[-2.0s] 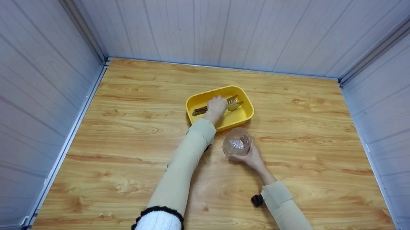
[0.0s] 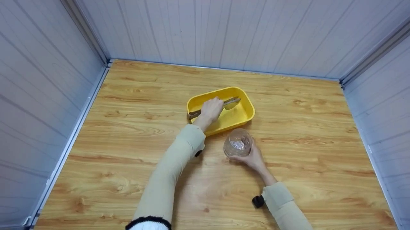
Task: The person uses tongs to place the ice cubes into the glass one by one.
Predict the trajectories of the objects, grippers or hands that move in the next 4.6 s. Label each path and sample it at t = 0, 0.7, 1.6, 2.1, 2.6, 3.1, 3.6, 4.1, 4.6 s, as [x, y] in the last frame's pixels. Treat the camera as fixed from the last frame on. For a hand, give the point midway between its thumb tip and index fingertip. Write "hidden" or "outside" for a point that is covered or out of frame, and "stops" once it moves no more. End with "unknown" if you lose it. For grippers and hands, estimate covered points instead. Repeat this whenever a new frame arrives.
metal tongs: hidden [215, 114] [208, 129] [207, 135] [207, 134] [204, 129] [203, 120] [205, 114] [207, 110]
clear ice cube: hidden [239, 106] [236, 123] [237, 130] hidden hidden hidden hidden hidden

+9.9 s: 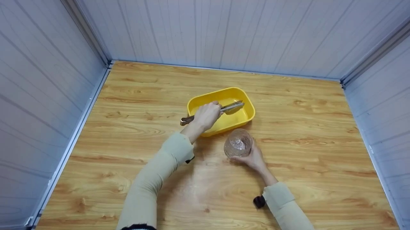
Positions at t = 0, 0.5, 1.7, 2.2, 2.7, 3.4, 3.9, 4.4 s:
metal tongs: hidden [213, 122] [207, 136] [208, 137] [208, 137] [193, 137] [169, 131] [162, 133]
clear ice cube: hidden [241, 114] [238, 133] hidden hidden hidden hidden hidden

